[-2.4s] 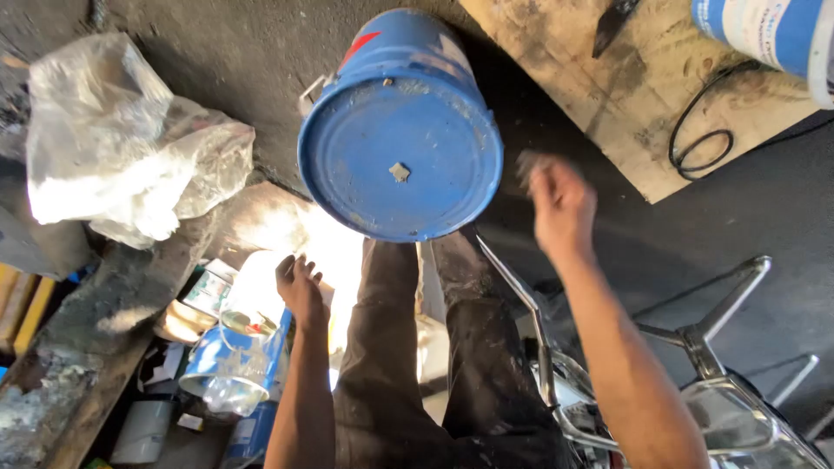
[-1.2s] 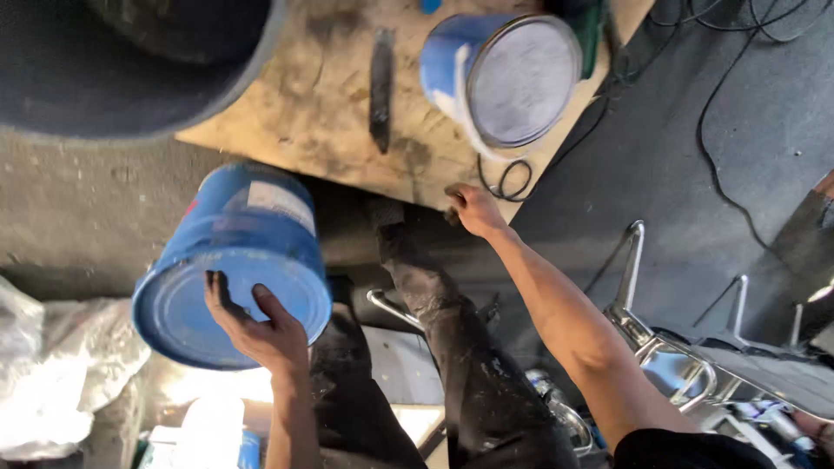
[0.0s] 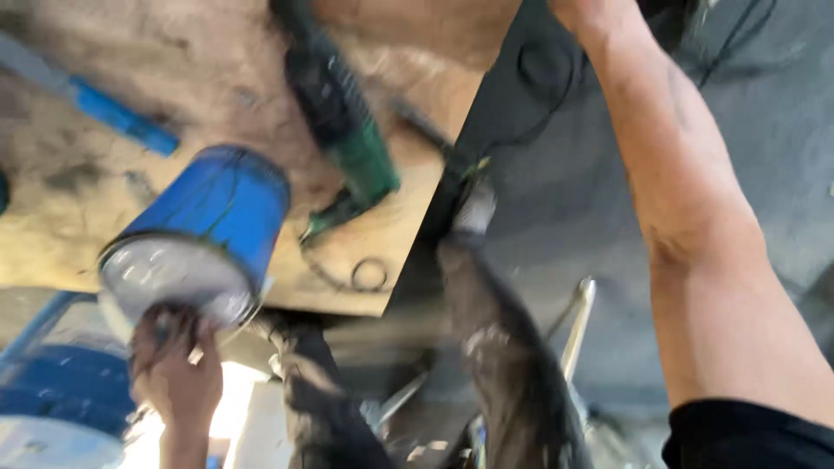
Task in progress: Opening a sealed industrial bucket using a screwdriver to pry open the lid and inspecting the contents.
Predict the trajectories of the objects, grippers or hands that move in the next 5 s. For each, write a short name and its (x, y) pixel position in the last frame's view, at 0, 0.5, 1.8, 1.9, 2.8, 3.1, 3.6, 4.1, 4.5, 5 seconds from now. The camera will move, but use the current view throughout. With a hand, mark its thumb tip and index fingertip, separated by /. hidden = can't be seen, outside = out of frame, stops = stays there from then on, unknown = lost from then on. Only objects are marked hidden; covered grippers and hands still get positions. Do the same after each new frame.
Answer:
black-handled screwdriver: hidden hidden (254, 342) (253, 340) (204, 393) (199, 405) (176, 337) (158, 405) (179, 339) (145, 330)
large blue lidded bucket: (59, 410) (59, 410) (184, 362) (180, 363) (178, 347) (162, 344) (172, 342) stops
left hand: (205, 323)/(194, 317) (205, 372)/(188, 358) (178, 409)/(186, 395) (167, 407)/(179, 391) (171, 403)/(182, 395) (162, 402)/(171, 395) (170, 401)/(180, 393) (176, 403)/(187, 396) stops
right hand: (580, 71)/(585, 60) (666, 161)/(658, 140) (247, 345)/(266, 343) (245, 342)/(267, 342) (186, 406)/(215, 389) (182, 432)/(217, 410) (165, 345)/(194, 342) (131, 419)/(169, 406) (167, 362)/(197, 332) (136, 337)/(162, 336)

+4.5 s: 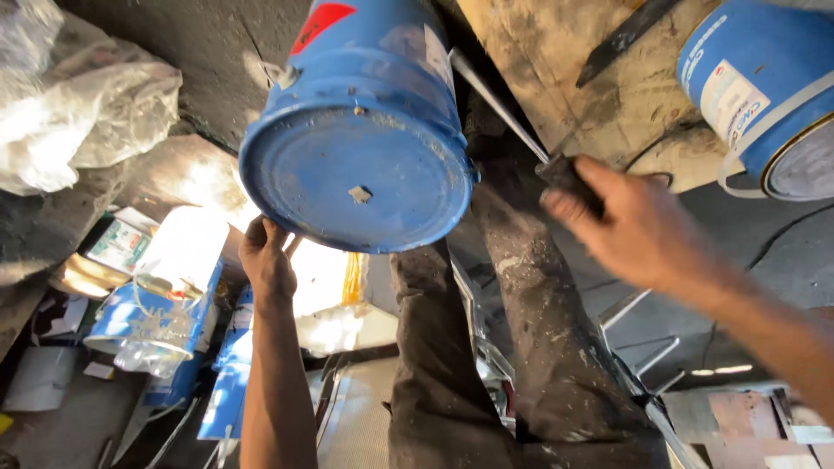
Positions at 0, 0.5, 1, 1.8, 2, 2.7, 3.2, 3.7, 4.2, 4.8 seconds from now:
black-handled screwdriver: (553, 169) (529, 122) (553, 121) (528, 216) (533, 60) outside outside (411, 131) outside outside
large blue lidded bucket: (360, 137) (365, 136) (370, 129) (372, 118) (371, 111) (363, 76) (361, 67) (362, 53) (351, 51) (333, 43)
left hand: (269, 211)/(278, 207) (271, 211)/(280, 208) (276, 208)/(283, 203) (281, 195)/(289, 192) (278, 193)/(286, 189) (273, 171)/(278, 168) (271, 165)/(275, 162) (276, 161)/(279, 158) (277, 159)/(279, 155) (275, 155)/(273, 151)
right hand: (553, 200)/(563, 170) (531, 129)/(562, 154) (542, 114)/(574, 150) (520, 264)/(539, 212) (553, 122)/(552, 43) outside outside (394, 155)/(420, 120) outside outside

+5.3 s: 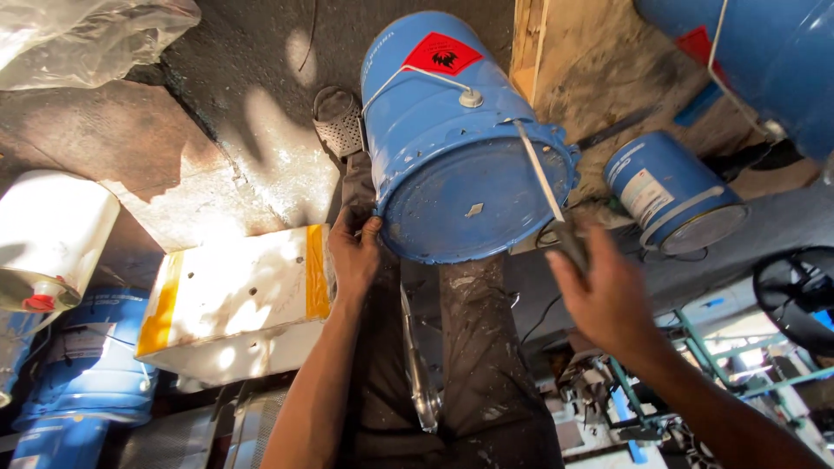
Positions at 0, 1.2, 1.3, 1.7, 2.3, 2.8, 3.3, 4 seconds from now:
black-handled screwdriver: (564, 232) (596, 89) (599, 70) (577, 83) (533, 209) (512, 132) (454, 108) (475, 217)
large blue lidded bucket: (463, 143) (455, 135) (459, 133) (460, 140) (459, 143) (428, 140) (407, 142) (400, 154)
left hand: (380, 216)/(373, 207) (391, 201)/(374, 193) (391, 202)/(377, 194) (392, 205)/(373, 196) (394, 205)/(377, 199) (377, 198)/(368, 197) (379, 197)/(368, 193) (370, 202)/(361, 198)
right hand: (555, 257)/(570, 235) (609, 77)/(629, 71) (608, 55)/(636, 54) (589, 64)/(632, 56) (528, 237)/(538, 190) (530, 152)/(511, 109) (448, 116)/(458, 94) (481, 254)/(472, 192)

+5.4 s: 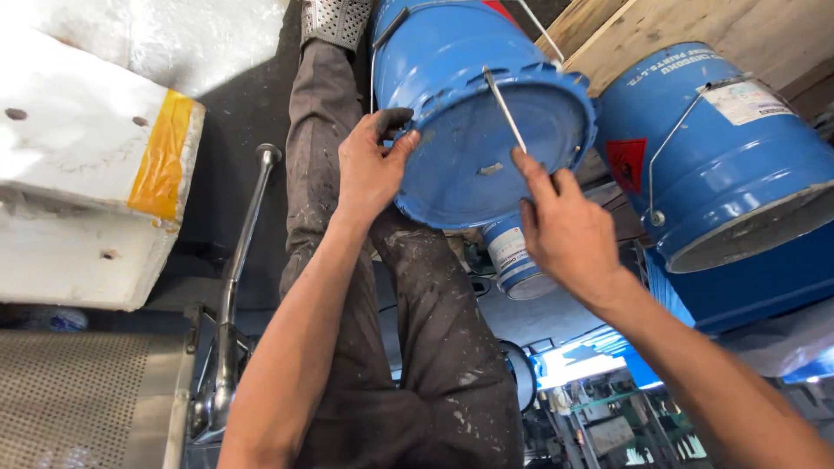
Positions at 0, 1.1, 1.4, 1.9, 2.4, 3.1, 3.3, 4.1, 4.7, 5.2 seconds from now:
black-handled screwdriver: (521, 150) (463, 120) (492, 151) (426, 123) (375, 97) (444, 155) (444, 179) (431, 165) (422, 154) (359, 180)
large blue lidded bucket: (480, 107) (403, 111) (414, 108) (385, 108) (358, 116) (398, 120) (391, 133) (336, 125) (389, 97) (384, 156)
left hand: (413, 131)/(406, 112) (404, 148)/(392, 139) (405, 148)/(393, 143) (379, 149)/(368, 131) (387, 144)/(375, 131) (392, 150)/(379, 136) (382, 163)/(363, 132) (377, 162)/(367, 138) (376, 164)/(393, 137) (351, 155)/(358, 133)
right hand: (524, 209)/(519, 151) (495, 141)/(494, 118) (508, 196)/(499, 153) (476, 158)/(454, 117) (387, 76)/(390, 70) (477, 197)/(448, 156) (470, 240)/(448, 178) outside (471, 192)/(421, 149) (426, 243)/(374, 195)

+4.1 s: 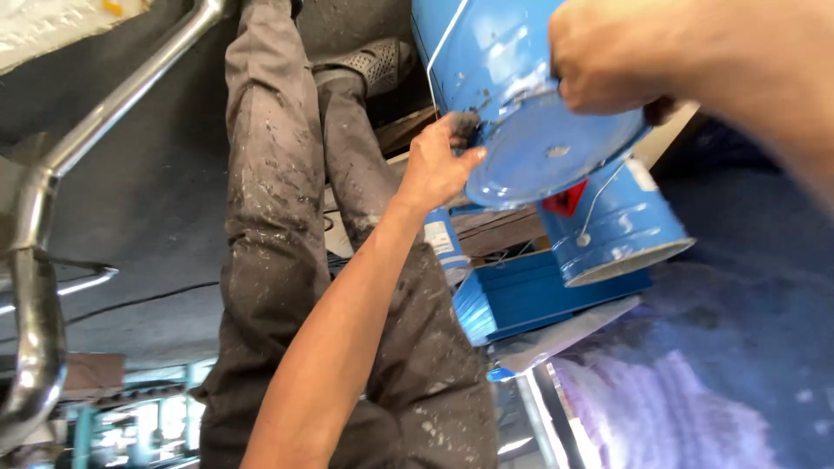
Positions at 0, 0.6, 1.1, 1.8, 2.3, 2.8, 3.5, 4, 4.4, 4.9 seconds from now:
black-handled screwdriver: (613, 185) (608, 172) (604, 178) (627, 191) (640, 197) (578, 233) (461, 224) (439, 214) (444, 208) (461, 224)
large blue lidded bucket: (528, 98) (602, 101) (616, 163) (569, 198) (569, 198) (601, 194) (590, 176) (595, 177) (595, 177) (589, 167)
left hand: (484, 148)/(476, 118) (470, 148)/(499, 130) (467, 129)/(489, 110) (456, 145)/(469, 124) (450, 151)/(465, 128) (473, 146)/(485, 126) (471, 145)/(485, 129) (484, 140)/(495, 126) stops
right hand: (643, 61)/(658, 71) (643, 225)/(618, 168) (652, 267)/(617, 201) (643, 212)/(655, 208) (681, 228)/(671, 173) (589, 253)/(614, 250) (446, 233)/(456, 232) (424, 216)/(442, 213) (427, 210)/(443, 208) (448, 226)/(459, 223)

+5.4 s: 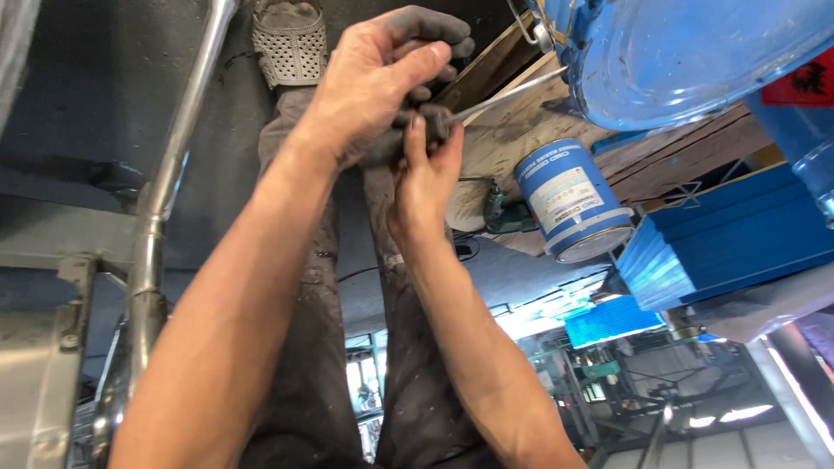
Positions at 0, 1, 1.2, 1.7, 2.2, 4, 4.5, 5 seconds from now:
black-handled screwdriver: (443, 122) (551, 222) (506, 191) (563, 165) (801, 107) (613, 232) (614, 253) (615, 269)
left hand: (441, 48)/(457, 27) (460, 68)/(476, 49) (484, 74)/(499, 57) (446, 69)/(455, 56) (471, 79)/(480, 53) (458, 62)/(447, 70) unknown
right hand: (419, 116)/(431, 103) (531, 228)/(529, 220) (483, 192)/(488, 183) (562, 167)/(552, 192) (742, 144)/(725, 129) (631, 301)/(638, 180) (646, 237)/(635, 211) (601, 330)/(621, 302)

